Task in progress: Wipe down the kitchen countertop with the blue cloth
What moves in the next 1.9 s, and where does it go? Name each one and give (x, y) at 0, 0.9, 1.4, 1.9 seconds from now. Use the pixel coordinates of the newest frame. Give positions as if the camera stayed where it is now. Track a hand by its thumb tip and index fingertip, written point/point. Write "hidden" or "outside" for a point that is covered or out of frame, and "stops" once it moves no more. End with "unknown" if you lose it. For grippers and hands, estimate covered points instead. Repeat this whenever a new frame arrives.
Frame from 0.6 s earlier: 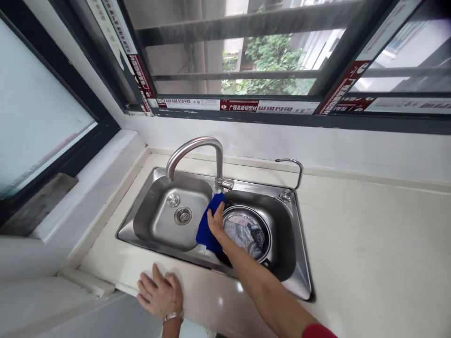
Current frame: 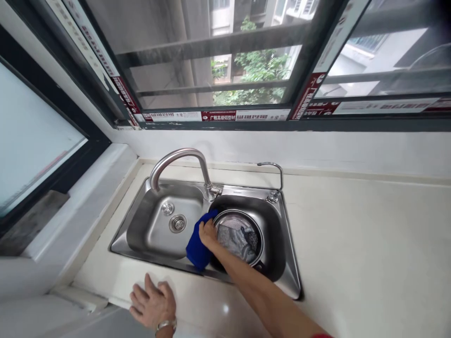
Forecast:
blue cloth: (200, 242) (186, 252) (240, 274) (363, 318)
right hand: (202, 221)/(206, 219) (189, 261)/(187, 258) (244, 272)/(240, 273) (386, 308)/(366, 297)

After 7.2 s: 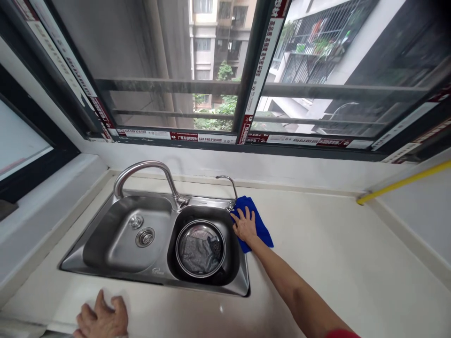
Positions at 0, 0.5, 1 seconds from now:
blue cloth: (252, 223) (253, 223) (253, 214)
right hand: (236, 224)/(232, 214) (237, 224)/(237, 212) (238, 214)/(236, 205)

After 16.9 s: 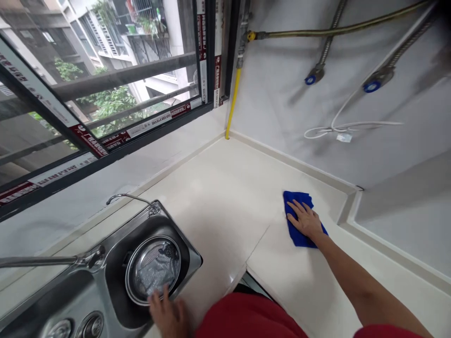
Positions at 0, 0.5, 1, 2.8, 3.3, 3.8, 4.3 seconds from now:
blue cloth: (303, 220) (321, 269) (297, 257) (271, 187) (238, 217) (283, 263) outside
left hand: (179, 297)/(171, 280) (218, 268)/(220, 253) (218, 267)/(220, 252) unknown
right hand: (288, 214)/(288, 203) (302, 258)/(301, 242) (281, 254)/(274, 235) (257, 183)/(260, 174) (225, 220)/(221, 207) (271, 265)/(261, 247) outside/(400, 325)

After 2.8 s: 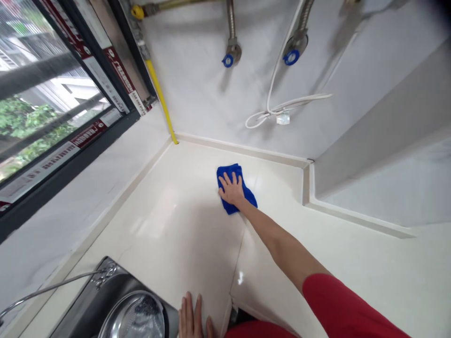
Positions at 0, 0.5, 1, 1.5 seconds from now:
blue cloth: (235, 189) (209, 243) (268, 281) outside
right hand: (220, 190)/(220, 178) (196, 254)/(187, 237) (256, 288)/(241, 270) (378, 315)/(378, 291)

